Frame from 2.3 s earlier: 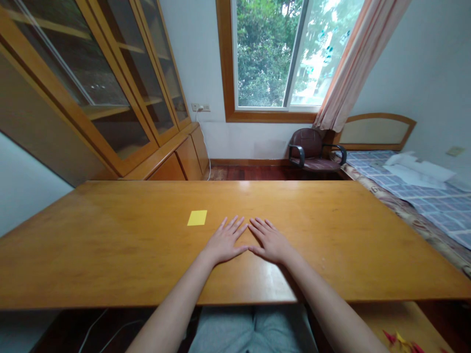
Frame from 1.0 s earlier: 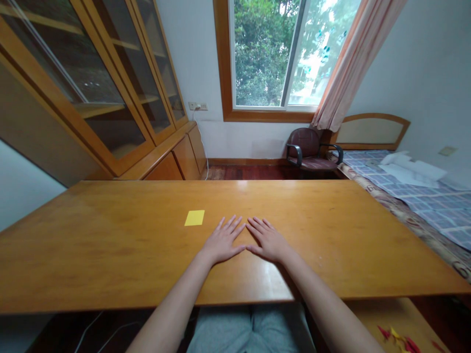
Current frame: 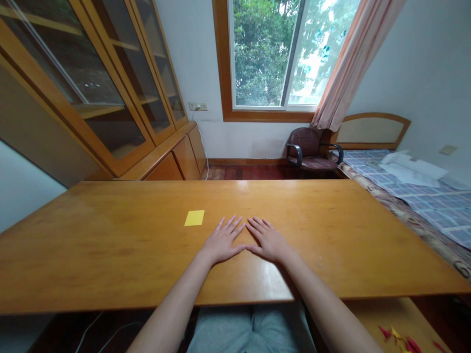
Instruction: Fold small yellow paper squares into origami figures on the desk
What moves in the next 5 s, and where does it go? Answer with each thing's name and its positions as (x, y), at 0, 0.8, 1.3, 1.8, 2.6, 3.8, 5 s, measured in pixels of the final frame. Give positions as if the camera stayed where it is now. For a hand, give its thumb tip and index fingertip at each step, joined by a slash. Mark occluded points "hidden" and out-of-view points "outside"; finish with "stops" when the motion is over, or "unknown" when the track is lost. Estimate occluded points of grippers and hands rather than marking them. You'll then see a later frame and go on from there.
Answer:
small yellow paper square: (194, 218) (194, 218) (194, 218) (196, 217) (199, 221) (242, 226) (243, 229)

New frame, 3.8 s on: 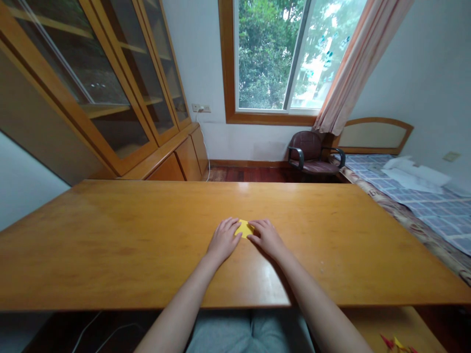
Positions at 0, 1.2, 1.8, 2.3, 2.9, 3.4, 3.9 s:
small yellow paper square: (244, 228) (244, 231) (243, 234) (245, 235) (244, 233) (246, 236) (245, 240)
left hand: (240, 233)/(242, 224) (237, 233)/(241, 231) (235, 231)/(237, 225) (236, 233)/(239, 226) (236, 234)/(239, 228) (240, 239)/(243, 232) (241, 239)/(244, 238)
right hand: (249, 237)/(248, 224) (253, 233)/(250, 223) (254, 236)/(248, 233) (253, 237)/(248, 233) (250, 241)/(246, 241) (250, 239)/(253, 244) (250, 240)/(254, 241)

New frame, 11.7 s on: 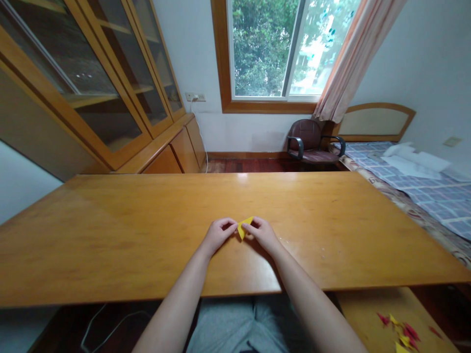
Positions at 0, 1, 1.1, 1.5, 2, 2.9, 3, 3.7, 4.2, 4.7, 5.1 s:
right hand: (243, 225)/(243, 227) (245, 223)/(245, 226) (245, 223)/(245, 225) (245, 223)/(244, 225) (245, 224)/(244, 226) (251, 217)/(251, 225) (251, 217)/(251, 226) (248, 219)/(248, 226) (250, 217)/(248, 224) (251, 218)/(250, 224) (254, 214)/(251, 220)

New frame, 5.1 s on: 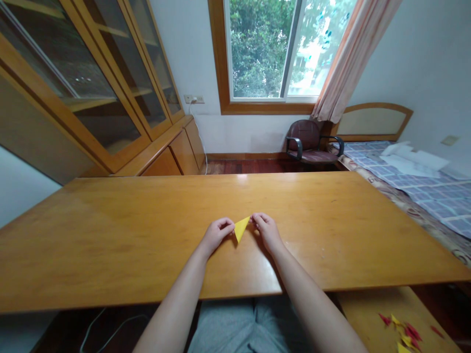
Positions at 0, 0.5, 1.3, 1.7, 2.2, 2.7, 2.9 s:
right hand: (254, 215)/(251, 221) (252, 217)/(251, 224) (243, 226)/(242, 230) (243, 225)/(243, 230) (242, 226)/(244, 231) (244, 224)/(245, 231) (247, 221)/(246, 227)

